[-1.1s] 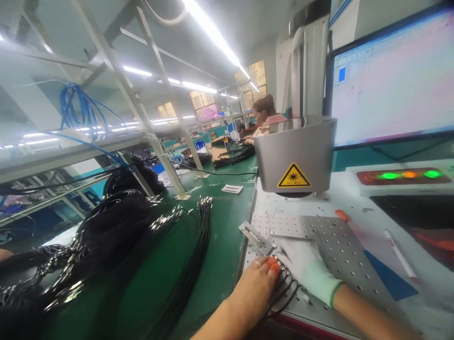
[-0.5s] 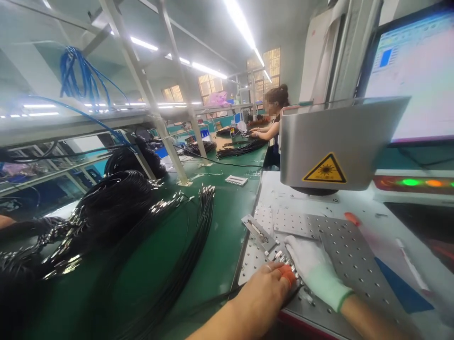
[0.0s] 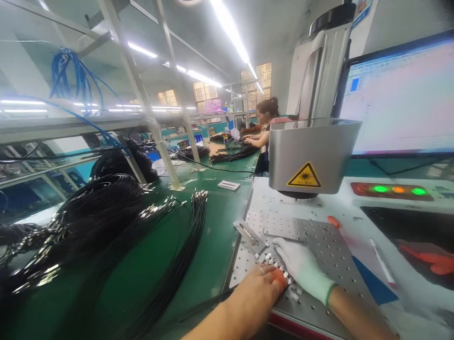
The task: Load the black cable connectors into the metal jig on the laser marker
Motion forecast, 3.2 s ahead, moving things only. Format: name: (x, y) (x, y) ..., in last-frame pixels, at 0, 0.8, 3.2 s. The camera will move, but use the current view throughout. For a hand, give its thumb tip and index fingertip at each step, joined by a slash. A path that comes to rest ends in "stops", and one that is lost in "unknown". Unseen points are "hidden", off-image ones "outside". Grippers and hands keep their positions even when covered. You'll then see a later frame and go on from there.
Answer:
bunch of black cables with silver connectors: (275, 272) (272, 271) (286, 265)
slotted metal jig: (250, 236) (250, 236) (286, 242)
left hand: (284, 301)/(285, 287) (293, 315)/(293, 286) (268, 301)/(276, 287)
right hand: (279, 245)/(273, 243) (278, 244)/(271, 242) (327, 267)/(298, 250)

